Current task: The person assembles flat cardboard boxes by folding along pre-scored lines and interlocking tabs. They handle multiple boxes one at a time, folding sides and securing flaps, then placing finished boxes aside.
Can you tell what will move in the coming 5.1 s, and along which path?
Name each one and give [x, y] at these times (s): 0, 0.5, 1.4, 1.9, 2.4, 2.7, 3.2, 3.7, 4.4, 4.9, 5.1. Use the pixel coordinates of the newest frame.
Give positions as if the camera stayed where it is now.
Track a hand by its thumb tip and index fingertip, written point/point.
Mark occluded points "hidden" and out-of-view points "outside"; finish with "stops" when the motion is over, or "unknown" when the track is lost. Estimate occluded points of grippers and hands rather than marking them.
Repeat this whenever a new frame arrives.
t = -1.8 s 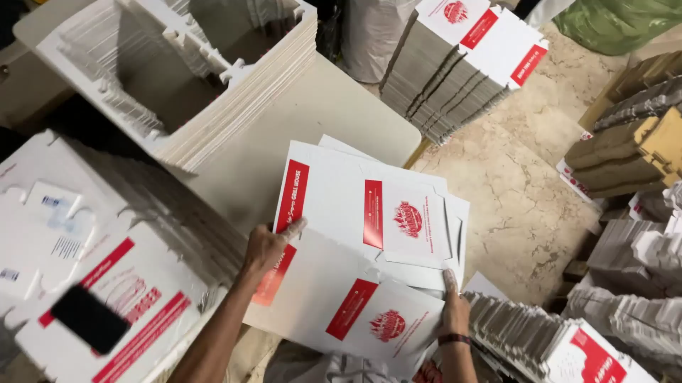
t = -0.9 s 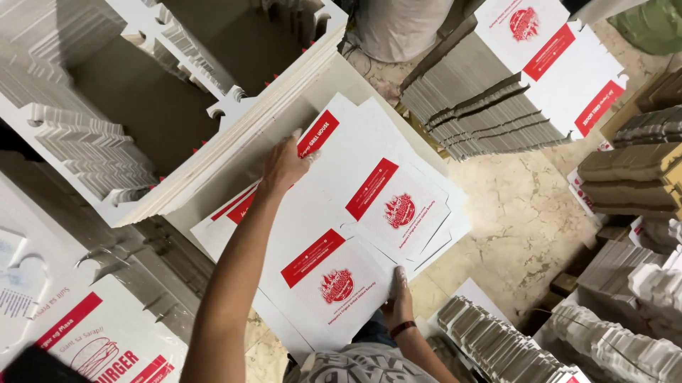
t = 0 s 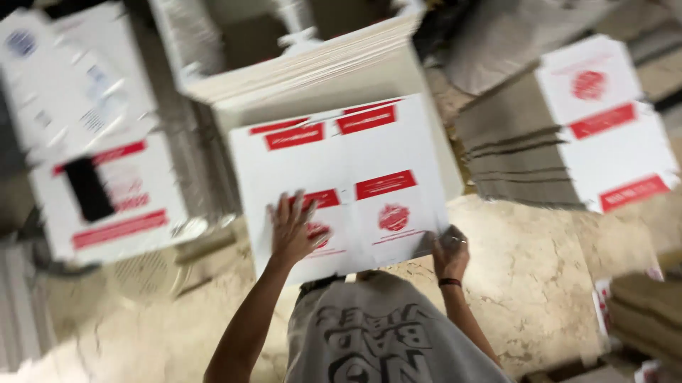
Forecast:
stack of white and red printed cardboard sheets: [341, 189] [338, 191] [346, 188] [344, 175] [339, 175] [329, 177] stops
white cardboard trim strip: hidden hidden hidden hidden hidden [454, 213] [447, 212] [449, 213] [452, 202] [435, 199] [435, 183]
left hand: [327, 235]/[315, 201] [315, 224]/[293, 188] [268, 132]/[259, 125] [253, 139]/[240, 128] [294, 192]/[258, 169] [359, 175]/[357, 163] [345, 169]/[339, 157] [337, 172]/[329, 155] [335, 157]/[323, 146] [401, 190]/[405, 166] [393, 190]/[405, 163]
right hand: [427, 234]/[451, 228] [417, 231]/[447, 220] [437, 224]/[457, 222] [438, 207]/[458, 196] [455, 210]/[456, 206] [456, 210]/[463, 206] [446, 215]/[453, 215] [449, 211]/[457, 212] [455, 198]/[457, 202] [429, 191]/[427, 199] [426, 158]/[420, 173]

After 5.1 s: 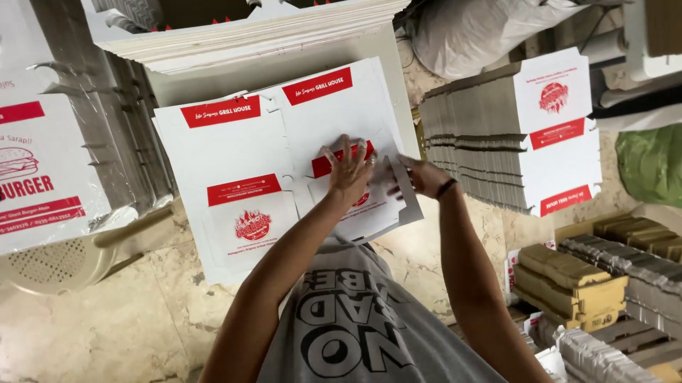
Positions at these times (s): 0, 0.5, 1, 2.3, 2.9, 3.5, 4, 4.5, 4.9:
white and red Grill House box blank: hidden hidden [243, 177] [243, 177] [243, 177] [243, 177] [243, 177] [252, 176] [252, 193]
white cardboard trim strip: [403, 181] [400, 150] [393, 126] [378, 101] [383, 95] [380, 84] [371, 71] [322, 61] [289, 94]
left hand: [359, 182]/[374, 155] [354, 177]/[375, 154] [364, 179]/[371, 154] [361, 109]/[360, 81] [361, 112]/[361, 83] [354, 112]/[359, 83] [341, 115]/[350, 106] [273, 91]/[274, 87] [282, 98]/[283, 94]
right hand: [397, 155]/[387, 166] [393, 130]/[389, 142] [381, 78]/[379, 94] [367, 70]/[367, 72] [368, 66]/[371, 71] [371, 54]/[378, 59] [369, 53]/[365, 57] [401, 103]/[409, 90] [285, 112]/[294, 134]

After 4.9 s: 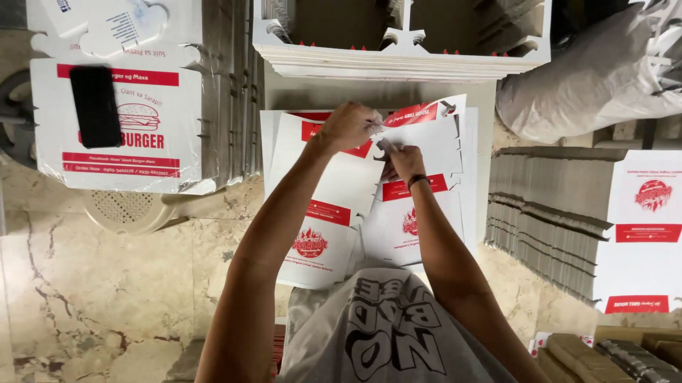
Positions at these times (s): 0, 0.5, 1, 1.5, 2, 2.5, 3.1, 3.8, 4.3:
white and red Grill House box blank: [325, 204] [325, 204] [332, 205] [312, 202] [309, 205] [305, 203] [305, 193] stops
white and red Grill House box blank: [413, 183] [413, 184] [422, 198] stops
white cardboard trim strip: [389, 126] [388, 128] [388, 150] [375, 176] [371, 190] [378, 191] [376, 194] [374, 203] [382, 203]
left hand: [381, 128]/[382, 124] [379, 132]/[381, 129] [385, 137]/[394, 129] [356, 226]/[348, 190] [367, 221]/[361, 191] [369, 203]/[368, 196] [372, 203]/[370, 196] [372, 205]/[369, 198] [384, 209]/[383, 199]
right hand: [379, 140]/[379, 162] [374, 150]/[375, 162] [380, 200]/[376, 181] [378, 180]/[380, 175] [375, 181]/[377, 176] [385, 187]/[382, 186] [385, 186]/[384, 184] [380, 206]/[388, 213] [385, 211]/[388, 212]

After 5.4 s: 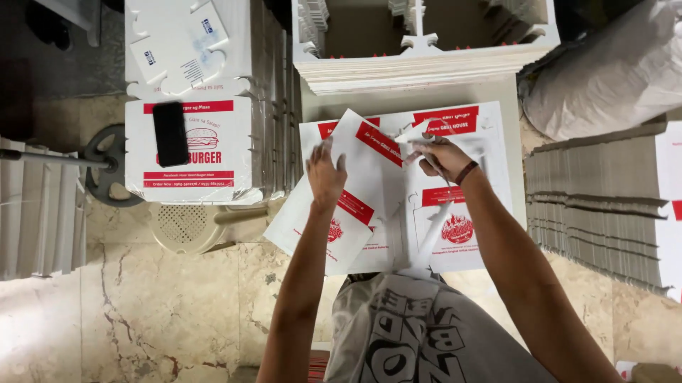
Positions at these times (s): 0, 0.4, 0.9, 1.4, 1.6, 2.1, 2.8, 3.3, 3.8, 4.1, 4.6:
white and red Grill House box blank: [341, 199] [344, 194] [346, 200] [347, 200] [347, 201] [348, 200] [354, 202] stops
white cardboard trim strip: [413, 154] [416, 161] [349, 125] [344, 127] [341, 124] [341, 129] [313, 185] [311, 188] [287, 240] [286, 254] [282, 256]
left hand: [342, 154]/[331, 137] [354, 128]/[346, 100] [343, 120]/[343, 116] [344, 128]/[345, 125] [337, 126]/[340, 123] [343, 126]/[343, 124] [313, 193]/[311, 188] [311, 196]/[312, 191] [285, 245]/[286, 235] [287, 252]/[287, 248] [280, 260]/[277, 241]
right hand: [418, 149]/[418, 143] [415, 150]/[422, 157] [337, 132]/[342, 148] [337, 134]/[342, 146] [336, 131]/[339, 146] [335, 141]/[342, 149] [333, 180]/[335, 189] [317, 192]/[323, 202] [307, 198]/[318, 200] [311, 245]/[325, 249] [311, 244]/[320, 244]

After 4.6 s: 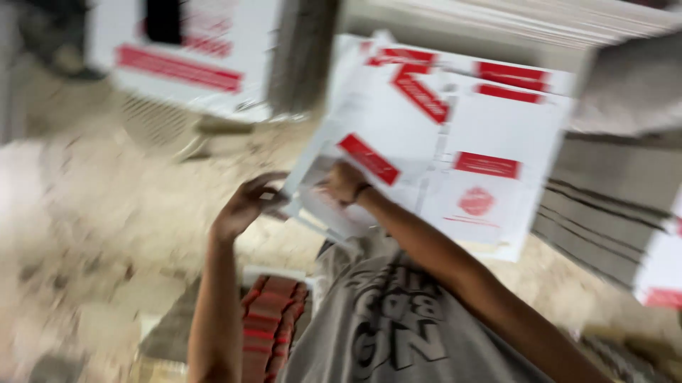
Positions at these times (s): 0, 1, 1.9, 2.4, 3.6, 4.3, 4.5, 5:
white cardboard trim strip: [293, 197] [529, 212] [454, 199] [435, 259] [575, 266] [588, 263] [544, 245] [508, 233]
left hand: [292, 201]/[289, 177] [438, 179]/[443, 157] [456, 209]/[460, 209] [392, 293]/[436, 243] [502, 299]/[551, 204] [576, 244]/[609, 237] [562, 221]/[579, 199] [527, 188]/[541, 185]
right hand: [321, 186]/[329, 187] [541, 194]/[542, 193] [491, 202]/[506, 186] [535, 191]/[558, 180] [670, 226]/[622, 225] [587, 260]/[659, 232] [494, 280]/[557, 229] [515, 226]/[511, 224]

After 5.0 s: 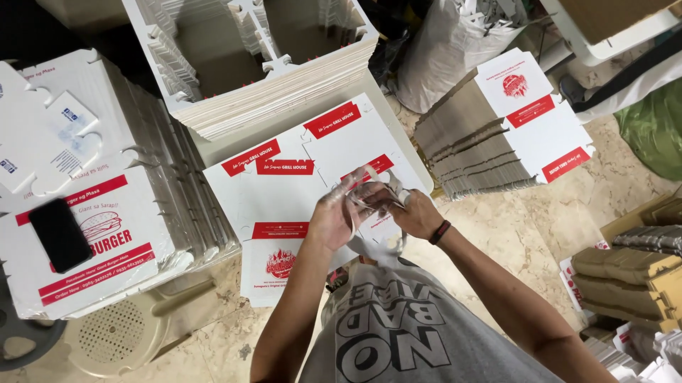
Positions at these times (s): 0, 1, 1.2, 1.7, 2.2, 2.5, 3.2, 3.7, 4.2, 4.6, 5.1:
white cardboard trim strip: [375, 211] [349, 220] [350, 259] [394, 163] [383, 180] [373, 199] [378, 223] [380, 227] [386, 209] [392, 216] [399, 223]
left hand: [349, 177]/[362, 169] [314, 199]/[341, 197] [336, 221]/[355, 222] [248, 233]/[220, 211] [348, 169]/[349, 150] [377, 209]/[346, 167] [375, 217]/[379, 197] [391, 213]/[394, 215] [397, 204]/[392, 201] [377, 237]/[395, 191] [415, 219]/[412, 211]
right hand: [377, 203]/[380, 204] [362, 222]/[354, 219] [341, 270]/[340, 263] [427, 162]/[378, 166] [377, 183]/[372, 187] [362, 225]/[357, 228] [410, 250]/[384, 247] [372, 230]/[364, 203] [385, 207]/[384, 171] [387, 225]/[388, 198] [382, 224]/[375, 209]

